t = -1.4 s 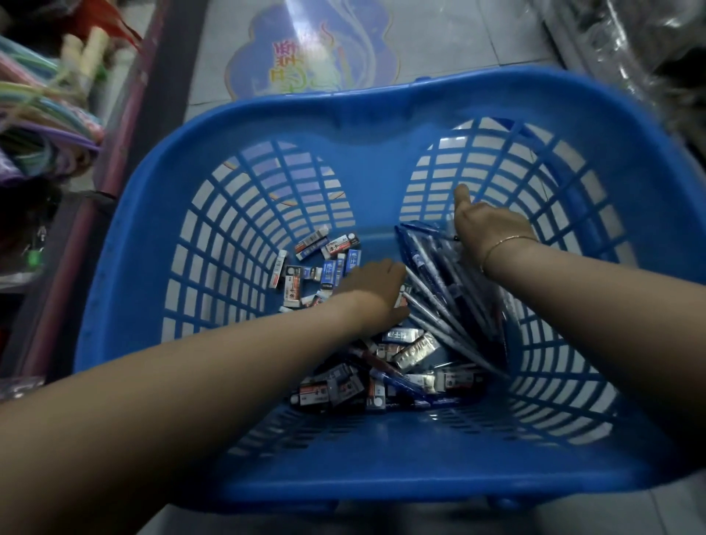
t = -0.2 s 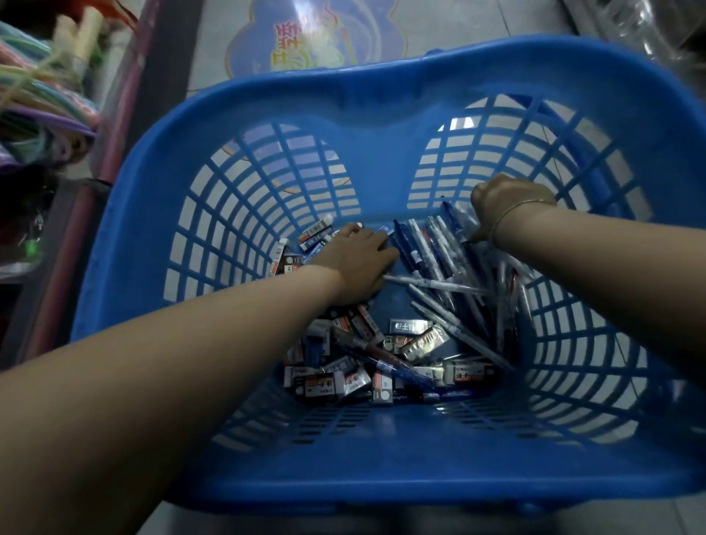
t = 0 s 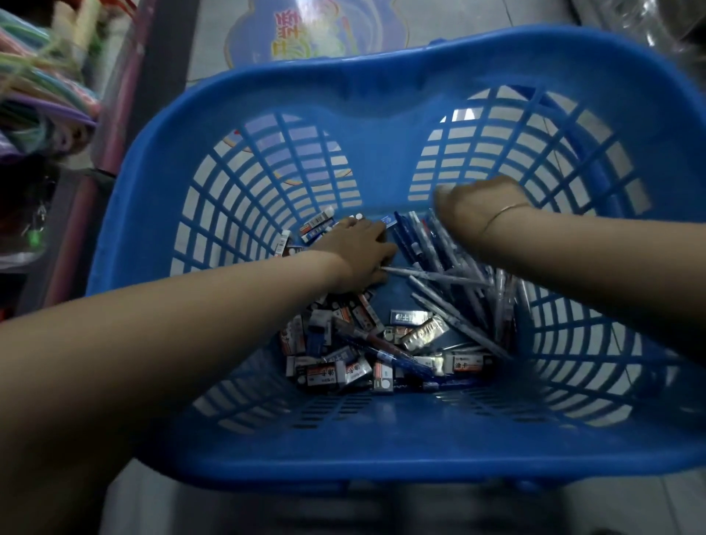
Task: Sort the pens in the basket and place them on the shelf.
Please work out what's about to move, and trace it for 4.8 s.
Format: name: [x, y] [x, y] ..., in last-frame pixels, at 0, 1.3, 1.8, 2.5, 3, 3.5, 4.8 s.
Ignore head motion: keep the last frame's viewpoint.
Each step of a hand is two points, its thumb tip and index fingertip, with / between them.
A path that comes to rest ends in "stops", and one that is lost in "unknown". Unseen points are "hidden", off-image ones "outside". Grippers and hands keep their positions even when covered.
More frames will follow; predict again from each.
white pen: [432, 276] [432, 276] [432, 276] [432, 276] [420, 256] [418, 255] hidden
red pen: [364, 336] hidden hidden [441, 220] [413, 271] stops
blue pen: [403, 362] [403, 362] [403, 362] [529, 253] [539, 270] hidden hidden
left hand: [393, 273]/[389, 257] [386, 326]/[385, 310] [375, 337]/[393, 321] [376, 229]/[374, 213] [417, 252]/[410, 267] [428, 260]/[424, 269] [381, 321]/[390, 301]
right hand: [464, 222]/[452, 207] [411, 329]/[403, 306] [430, 327]/[436, 319] [484, 246]/[494, 263] [507, 281]/[523, 279] [470, 285]/[455, 258] [414, 341]/[412, 327]

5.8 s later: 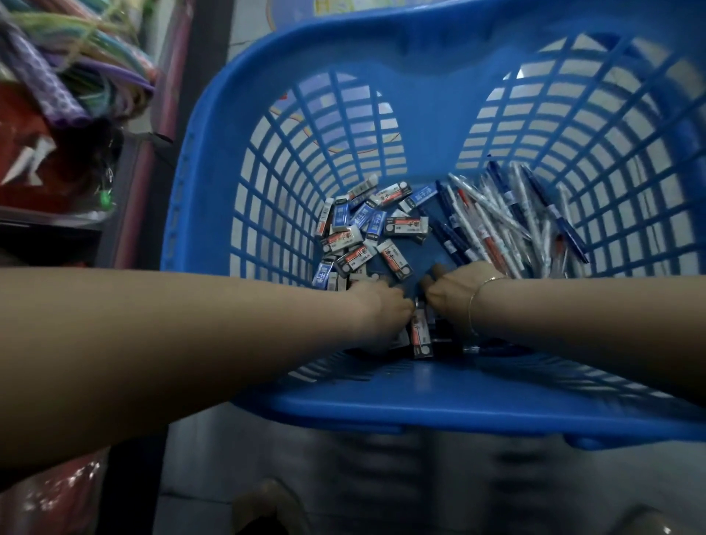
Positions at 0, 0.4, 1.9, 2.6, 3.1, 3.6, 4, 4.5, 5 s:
handful of shiny wrapped erasers: [439, 317] [427, 305] [376, 227] [398, 215] [398, 215] [398, 215] hidden hidden hidden
handful of small erasers: [381, 336] [368, 328] [336, 248] [351, 205] [351, 205] [351, 205] hidden hidden hidden
left hand: [396, 329]/[407, 299] [382, 315]/[387, 306] [323, 263]/[322, 251] [352, 271]/[385, 258] unknown
right hand: [455, 319]/[428, 286] [434, 326]/[433, 303] [384, 246]/[388, 244] [404, 346]/[405, 333] unknown

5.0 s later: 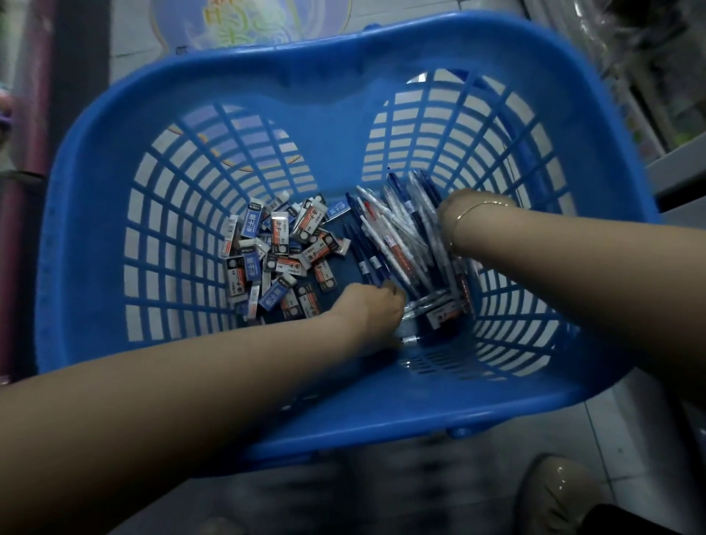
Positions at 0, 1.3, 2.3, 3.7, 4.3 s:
white and orange eraser: [443, 315] [421, 223] [315, 252] [336, 261] hidden
left hand: [404, 330]/[394, 286] [363, 345]/[343, 347] [267, 217]/[285, 212] [321, 211]/[319, 210] [345, 238]/[337, 248]
right hand: [467, 251]/[461, 231] [408, 225]/[412, 213] [316, 276]/[320, 275] [389, 299]/[380, 300] [393, 214]/[420, 222]

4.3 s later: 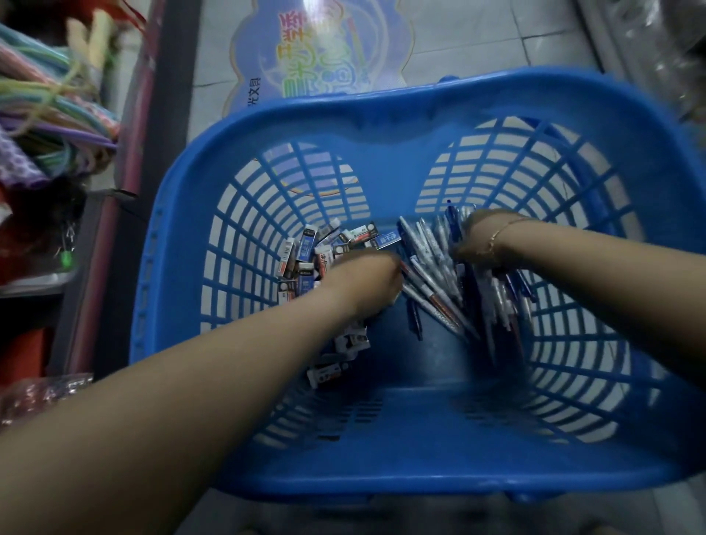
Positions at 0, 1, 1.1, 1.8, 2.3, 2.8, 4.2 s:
bunch of white pens: hidden hidden hidden [479, 245] [480, 245] [494, 254] [529, 166]
small bunch of white pens: hidden hidden hidden hidden [433, 261] [444, 304] [367, 244]
left hand: [396, 268]/[387, 277] [422, 279]/[407, 255] [429, 276]/[404, 257] [442, 263]/[415, 252] [458, 274]/[449, 279] [440, 263]/[427, 267] [389, 192]/[398, 217]
right hand: [446, 249]/[474, 259] [494, 237]/[505, 215] [493, 248]/[513, 222] [480, 259]/[500, 238] [461, 267]/[487, 260] [469, 233]/[488, 239] [508, 140]/[495, 126]

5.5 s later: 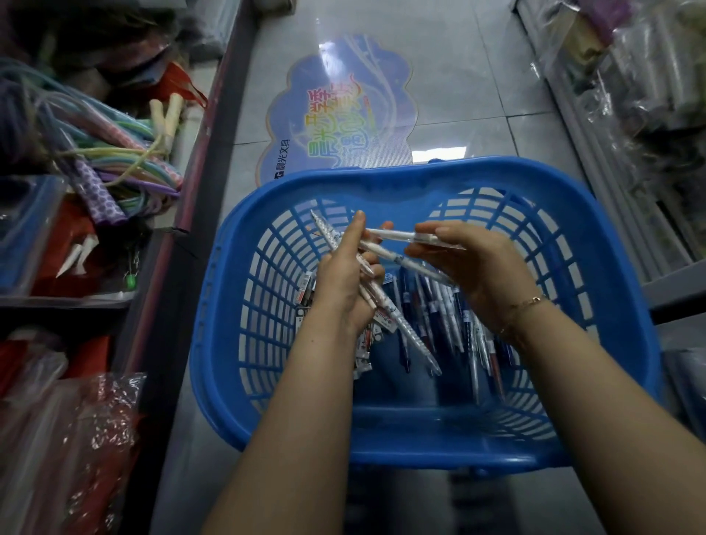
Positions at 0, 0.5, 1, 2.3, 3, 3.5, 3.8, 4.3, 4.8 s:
bunch of white pens: [417, 247] [418, 278] [387, 249] [435, 253] [451, 271] [461, 288] [486, 274] [444, 290] [473, 289]
small bunch of white pens: [370, 287] [363, 257] [369, 297] [363, 246] [366, 264] hidden hidden hidden [402, 289]
left hand: [367, 215]/[379, 234] [381, 214]/[379, 228] [380, 219]/[398, 239] [402, 225]/[404, 220] [364, 221]/[383, 245] [426, 279]/[453, 262] [388, 298]/[399, 296] [405, 290]/[399, 300] [395, 260]/[408, 266]
right hand: [434, 233]/[413, 230] [389, 272]/[380, 264] [377, 265]/[367, 232] [416, 258]/[401, 263] [426, 272]/[431, 263] [423, 249]/[411, 265] [474, 278]/[473, 275] [439, 304]/[451, 297] [438, 284]/[431, 280]

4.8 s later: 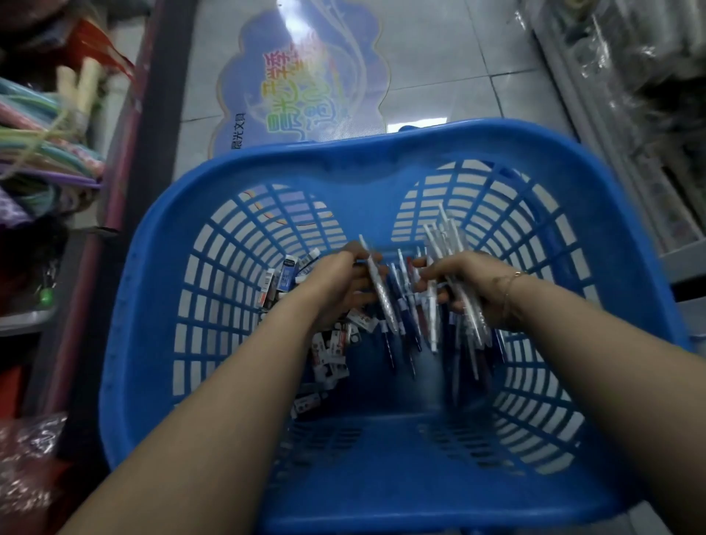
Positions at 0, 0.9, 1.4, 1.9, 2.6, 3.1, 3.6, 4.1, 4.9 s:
bunch of white pens: [459, 281] [469, 241] [433, 284] [437, 281] [478, 289] [506, 278] [490, 267] [461, 290] [516, 231]
small bunch of white pens: [378, 285] [359, 281] [397, 254] [411, 264] [408, 278] [423, 290] [410, 286] [385, 270] [423, 277]
left hand: [369, 252]/[383, 258] [372, 260]/[376, 261] [398, 271]/[395, 269] [417, 284]/[406, 279] [427, 296]/[407, 294] [420, 303]/[414, 298] [416, 252]/[409, 254] [411, 207]/[424, 237] [427, 282]/[425, 288]
right hand: [419, 277]/[411, 272] [462, 258]/[463, 260] [416, 309]/[429, 300] [434, 298]/[445, 292] [440, 291]/[459, 294] [474, 290]/[484, 293] [456, 281]/[466, 286] [408, 292]/[413, 297] [478, 251]/[493, 250]

